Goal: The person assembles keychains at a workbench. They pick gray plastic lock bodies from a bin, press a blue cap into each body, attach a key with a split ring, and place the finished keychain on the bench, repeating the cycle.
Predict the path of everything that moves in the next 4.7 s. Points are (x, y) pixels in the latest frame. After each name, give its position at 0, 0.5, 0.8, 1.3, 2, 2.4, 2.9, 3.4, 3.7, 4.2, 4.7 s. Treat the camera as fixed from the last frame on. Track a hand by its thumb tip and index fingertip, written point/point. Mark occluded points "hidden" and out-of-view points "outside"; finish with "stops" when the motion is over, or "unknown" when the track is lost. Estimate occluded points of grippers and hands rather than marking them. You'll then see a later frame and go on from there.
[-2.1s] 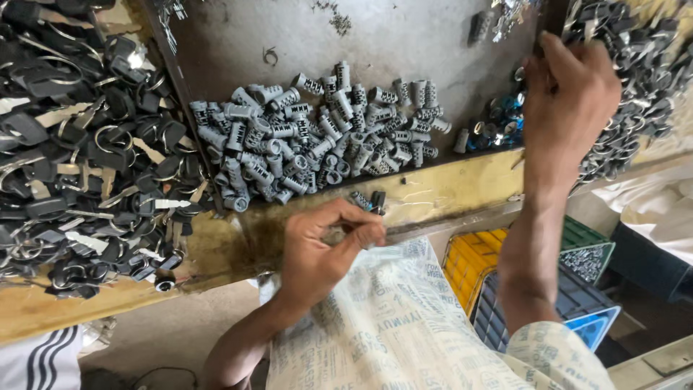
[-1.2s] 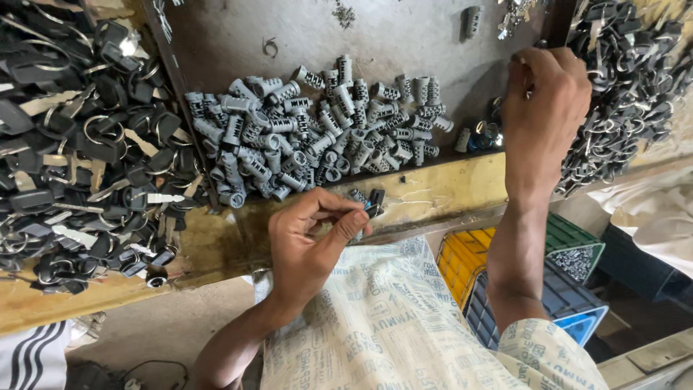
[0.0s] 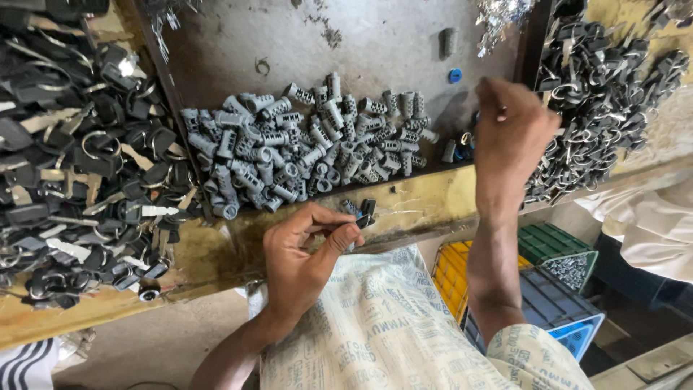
pair of black keys on a ring with an attached lock body: (364, 208) (364, 208) (364, 208) (364, 208) (374, 206) (409, 188) (387, 185) (348, 193) (333, 225) hidden hidden
gray lock body: (353, 238) (352, 227) (366, 215) (358, 220) (346, 227) (357, 232) (348, 220) (336, 245) (328, 262) hidden hidden
blue cap: (455, 76) (402, 153) (372, 211) (365, 217) (354, 226) (366, 231) (356, 219) (346, 243) (338, 260) hidden hidden
left hand: (355, 227)/(352, 223) (352, 214)/(348, 211) (367, 224)/(362, 217) (367, 254)/(369, 241) (357, 231)/(363, 220) (367, 241)/(373, 223) (354, 220)/(360, 207) (344, 207)/(356, 212) (324, 241)/(349, 266) (253, 167)/(288, 198) (312, 149)/(328, 162)
right hand: (489, 83)/(483, 80) (416, 155)/(412, 150) (379, 216)/(381, 201) (357, 264)/(367, 242) (385, 227)/(388, 204) (433, 214)/(432, 206) (383, 212)/(400, 208) (355, 217)/(367, 198) (356, 281)/(364, 263) outside outside

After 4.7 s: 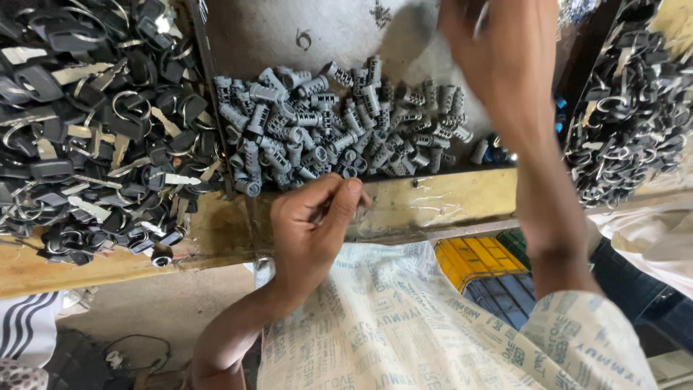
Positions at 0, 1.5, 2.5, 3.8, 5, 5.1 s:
tiny metal lock part: hidden (384, 203) (354, 222) (301, 221) (291, 202) (298, 199)
left hand: (359, 186)/(370, 197) (375, 201)/(377, 202) (347, 225)/(348, 222) (295, 227)/(302, 226) (277, 201)/(293, 201) (290, 201)/(304, 195)
right hand: (450, 4)/(450, 6) (390, 201)/(394, 194) (360, 226)/(363, 219) (311, 99)/(295, 93) (299, 204)/(298, 200) (307, 201)/(310, 200)

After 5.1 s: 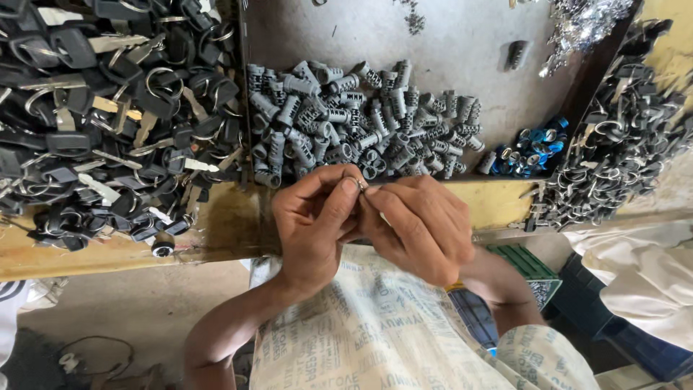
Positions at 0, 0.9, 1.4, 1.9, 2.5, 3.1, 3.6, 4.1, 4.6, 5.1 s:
gray lock body: (516, 54) (516, 54) (496, 77) (402, 201) (403, 200) (400, 206) (416, 206) (386, 203) (386, 203) (396, 206)
tiny metal lock part: (361, 186) (399, 198) (399, 191) (418, 187) hidden hidden hidden hidden hidden hidden
left hand: (348, 188)/(362, 184) (392, 200)/(397, 204) (396, 194)/(401, 199) (412, 192)/(417, 196) (422, 189)/(420, 192) (420, 197)/(415, 201) (489, 213)/(474, 179) (434, 189)/(434, 181) (433, 193)/(428, 185) (444, 198)/(443, 190)
right hand: (370, 189)/(382, 187) (536, 108)/(502, 122) (513, 68)/(515, 55) (424, 195)/(432, 174) (451, 195)/(430, 176) (456, 209)/(441, 184) (469, 208)/(472, 177) (560, 139)/(567, 130) (524, 101)/(533, 101) (530, 102)/(536, 105)

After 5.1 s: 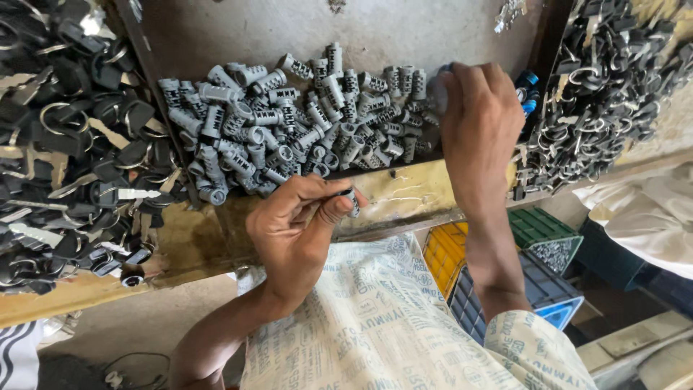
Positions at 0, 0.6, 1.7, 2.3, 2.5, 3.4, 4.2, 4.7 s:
gray lock body: (350, 202) (353, 233) (341, 227) (351, 220) (337, 221) (350, 203) (347, 199) (345, 197)
blue cap: (445, 70) (361, 224) (347, 224) (358, 218) (344, 218) hidden hidden (355, 199)
pair of black keys on a ring: hidden hidden hidden (423, 159) (389, 193) (375, 200) stops
left hand: (348, 198)/(348, 189) (362, 230)/(358, 223) (366, 240)/(366, 226) (380, 235)/(382, 217) (365, 238)/(366, 222) (354, 223)/(367, 202) (387, 211)/(384, 195) (350, 200)/(356, 199)
right hand: (449, 71)/(456, 72) (374, 228)/(378, 211) outside/(632, 30) (468, 175)/(463, 168) (391, 224)/(400, 215) (503, 87)/(503, 90) (484, 72)/(480, 74) (406, 96)/(402, 89)

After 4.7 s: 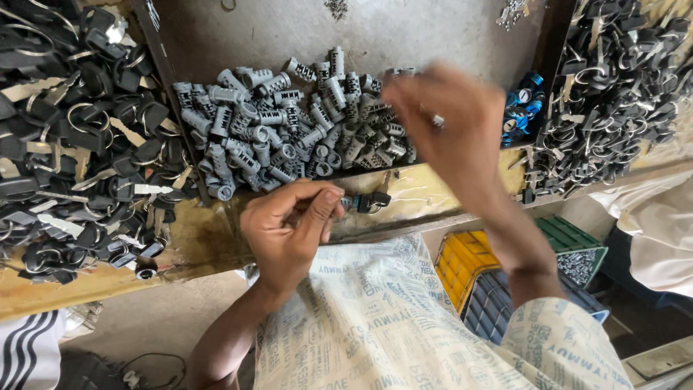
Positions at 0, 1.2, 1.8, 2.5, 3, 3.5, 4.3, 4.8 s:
tiny metal lock part: hidden (312, 208) (282, 222) (228, 191) (233, 194) (220, 188) (280, 199) (271, 184)
left hand: (332, 192)/(339, 191) (302, 199)/(302, 200) (268, 215)/(275, 213) (217, 196)/(239, 196) (221, 201)/(244, 197) (213, 194)/(238, 192) (268, 200)/(279, 190) (270, 192)/(277, 186)
right hand: (386, 92)/(380, 86) (323, 192)/(324, 191) (286, 205)/(294, 194) (213, 34)/(212, 26) (221, 41)/(201, 43) (202, 73)/(194, 63) (277, 197)/(292, 193) (282, 196)/(270, 175)

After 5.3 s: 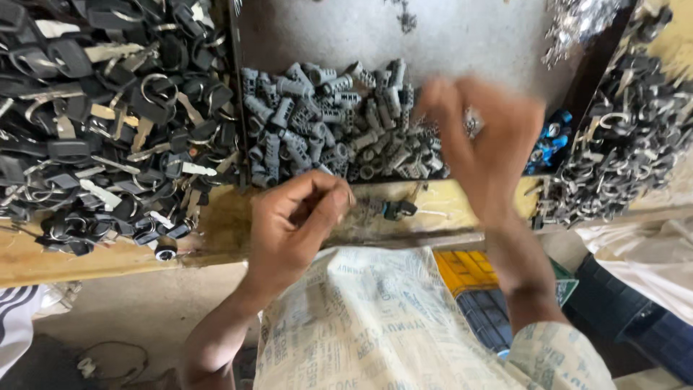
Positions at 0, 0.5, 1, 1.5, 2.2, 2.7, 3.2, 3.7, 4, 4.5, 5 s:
gray lock body: hidden hidden (412, 211) (416, 210) (402, 206) (424, 222) (425, 228) (430, 242) (421, 255) (385, 248) (401, 262)
gray lock body: hidden (387, 70) (413, 40) (413, 40) (413, 40) (413, 40) (413, 40) hidden hidden hidden hidden
blue cap: hidden hidden hidden hidden hidden hidden hidden hidden hidden (487, 137) (407, 261)
tiny metal lock part: (363, 195) (346, 195) hidden hidden hidden hidden hidden hidden hidden hidden hidden
left hand: (343, 199)/(351, 203) (341, 197)/(354, 203) (394, 209)/(403, 222) (398, 203)/(403, 206) (392, 198)/(386, 202) (444, 242)/(426, 213) (422, 223)/(424, 215) (428, 236)/(430, 233) (419, 252)/(419, 247) (384, 247)/(383, 241) (396, 263)/(401, 261)
right hand: (418, 84)/(409, 92) (458, 51)/(468, 25) (415, 204)/(425, 189) (433, 202)/(415, 192) (429, 210)/(408, 187) (442, 224)/(434, 191) (578, 130)/(569, 130) (558, 143)/(559, 142) (528, 126)/(535, 128) (499, 147)/(495, 136) (407, 264)/(418, 260)

